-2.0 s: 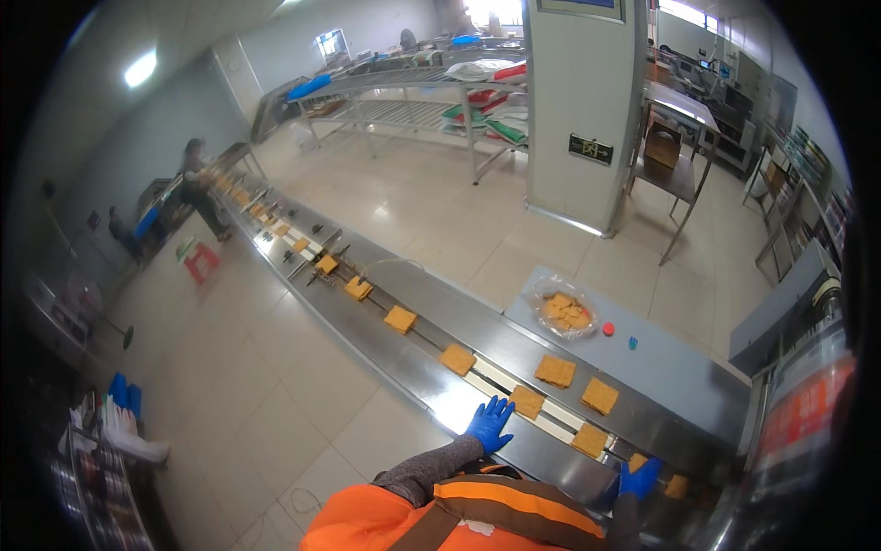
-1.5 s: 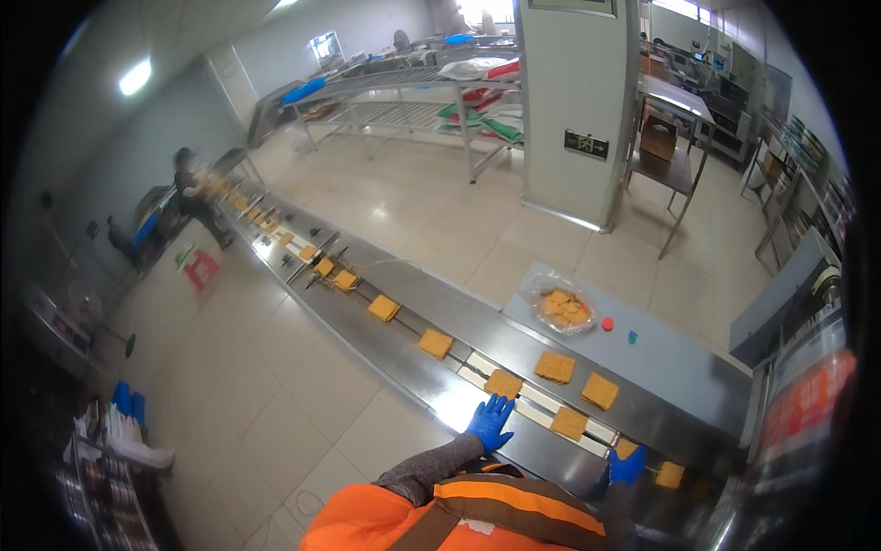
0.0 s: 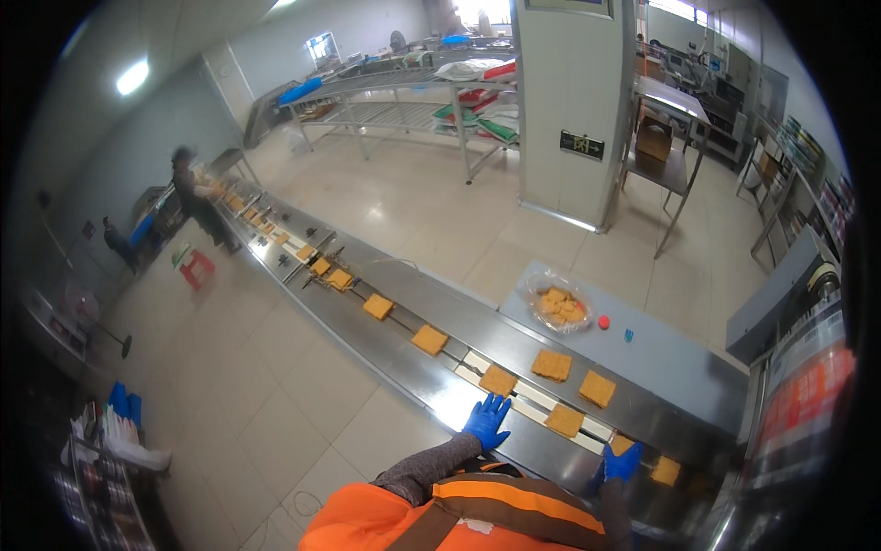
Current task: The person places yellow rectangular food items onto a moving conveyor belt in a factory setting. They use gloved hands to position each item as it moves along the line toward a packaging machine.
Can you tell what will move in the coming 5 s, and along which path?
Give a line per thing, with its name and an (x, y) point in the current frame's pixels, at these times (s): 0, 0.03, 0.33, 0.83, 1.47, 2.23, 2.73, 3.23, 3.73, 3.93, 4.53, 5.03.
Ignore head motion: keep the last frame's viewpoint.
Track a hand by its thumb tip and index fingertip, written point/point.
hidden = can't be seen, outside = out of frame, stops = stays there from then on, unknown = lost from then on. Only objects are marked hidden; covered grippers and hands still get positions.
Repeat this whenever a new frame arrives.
right hand: (608, 449)/(642, 438) (610, 449)/(644, 437) (626, 457)/(656, 445) (614, 450)/(646, 439) (602, 447)/(636, 436) (601, 452)/(635, 443) (613, 461)/(635, 449) (614, 459)/(646, 446) (604, 457)/(635, 448) (606, 454)/(639, 445) (598, 449)/(633, 441) (616, 461)/(643, 445)

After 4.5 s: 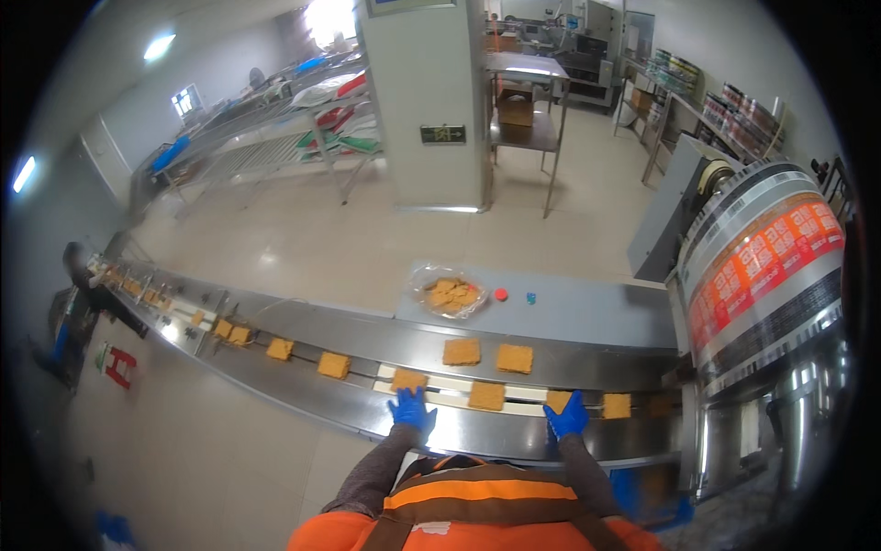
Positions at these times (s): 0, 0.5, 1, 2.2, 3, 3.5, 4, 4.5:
yellow rectangular cracker: (461, 351) (461, 351) (461, 351) (461, 351) (461, 351) (462, 349) (431, 385) (483, 397)
left hand: (436, 412)/(417, 388) (437, 409)/(409, 383) (445, 418)/(432, 392) (425, 404)/(401, 383) (433, 433)/(422, 402) (429, 443)/(420, 413) (427, 443)/(418, 411) (431, 437)/(419, 402)
right hand: (545, 410)/(578, 390) (569, 413)/(589, 390) (566, 410)/(596, 388) (557, 413)/(582, 393) (483, 380)/(487, 347) (470, 365)/(471, 333) (438, 387)/(439, 396) (519, 427)/(527, 431)

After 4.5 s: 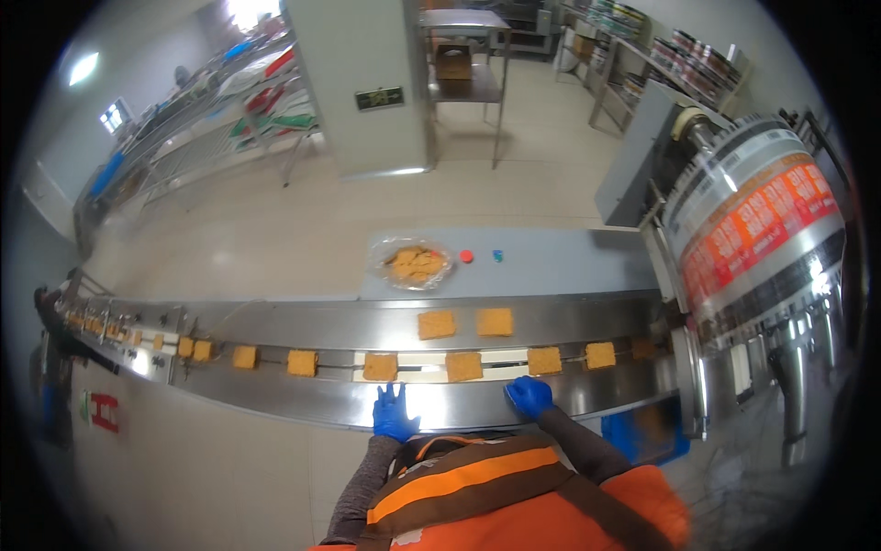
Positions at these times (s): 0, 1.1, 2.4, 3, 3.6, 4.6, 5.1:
yellow rectangular cracker: (464, 365) (565, 354) hidden hidden hidden hidden hidden
left hand: (421, 417)/(401, 384) (426, 400)/(399, 372) (420, 395)/(396, 372) (433, 402)/(417, 373) (424, 407)/(408, 380) (421, 414)/(404, 387) (406, 392)/(377, 370)
right hand: (508, 390)/(516, 392) (553, 361)/(582, 338) (529, 363)/(554, 339) (569, 364)/(588, 337) (560, 365)/(582, 336) (589, 358)/(607, 339) (565, 362)/(590, 340)

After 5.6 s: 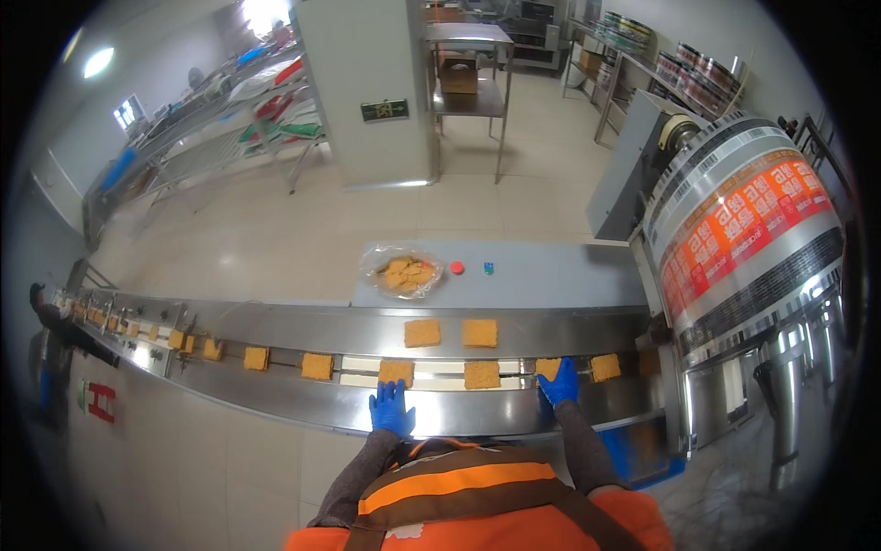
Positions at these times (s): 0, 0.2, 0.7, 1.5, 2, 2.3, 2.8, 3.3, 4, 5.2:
left hand: (414, 411)/(398, 382) (417, 413)/(401, 383) (413, 414)/(399, 383) (412, 409)/(397, 380) (394, 392)/(368, 371) (413, 409)/(396, 381) (396, 391)/(372, 371) (404, 396)/(382, 373) (414, 403)/(394, 377) (397, 396)/(372, 372)
right hand: (539, 376)/(565, 352) (524, 390)/(541, 362) (510, 407)/(515, 384) (530, 379)/(559, 355) (522, 381)/(549, 358) (539, 378)/(566, 353) (518, 378)/(545, 350) (560, 374)/(577, 353) (548, 376)/(574, 350) (517, 379)/(547, 353)

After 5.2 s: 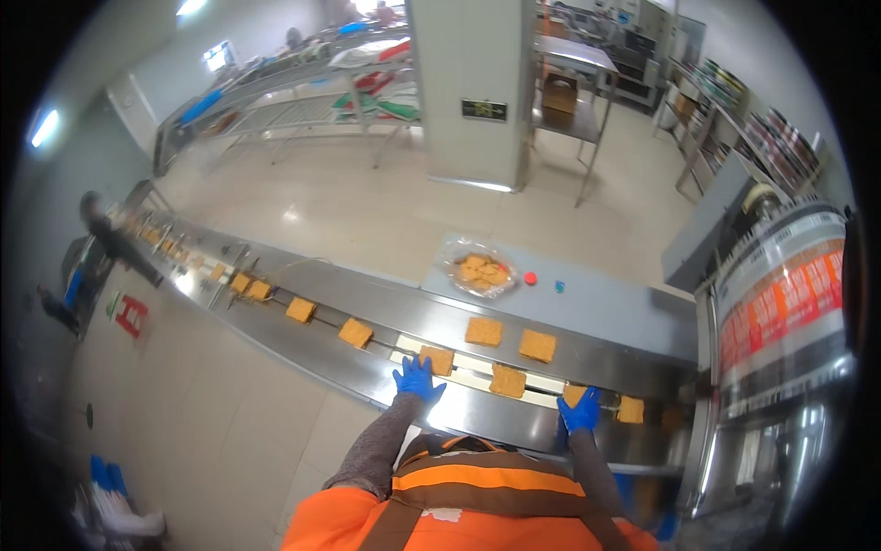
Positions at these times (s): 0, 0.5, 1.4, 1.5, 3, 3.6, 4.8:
left hand: (444, 388)/(426, 358) (450, 391)/(423, 357) (439, 410)/(419, 375) (438, 410)/(418, 375) (480, 436)/(464, 396) (494, 454)/(500, 411) (463, 404)/(452, 371)
right hand: (560, 401)/(594, 383) (563, 411)/(593, 394) (608, 411)/(638, 394) (610, 411)/(639, 394) (688, 430)/(687, 434) (581, 431)/(589, 412) (575, 402)/(609, 386)

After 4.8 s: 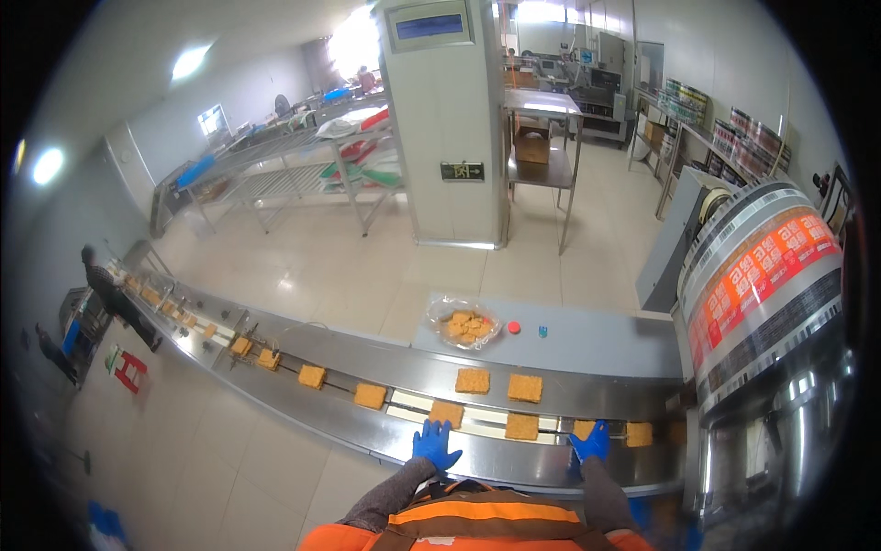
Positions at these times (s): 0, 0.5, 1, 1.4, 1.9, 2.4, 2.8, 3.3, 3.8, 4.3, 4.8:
left hand: (460, 451)/(446, 422) (445, 437)/(421, 410) (453, 445)/(434, 415) (447, 437)/(430, 413) (439, 424)/(410, 400) (445, 438)/(432, 414) (439, 426)/(418, 406) (424, 420)/(401, 402) (454, 426)/(444, 414) (430, 423)/(413, 407) (425, 423)/(405, 403)
right hand: (571, 438)/(603, 417) (555, 439)/(586, 421) (580, 441)/(607, 421) (561, 438)/(595, 417) (574, 446)/(603, 425) (579, 440)/(614, 420) (558, 440)/(591, 419) (584, 445)/(608, 423) (576, 441)/(604, 418) (558, 441)/(584, 418) (592, 443)/(618, 421)

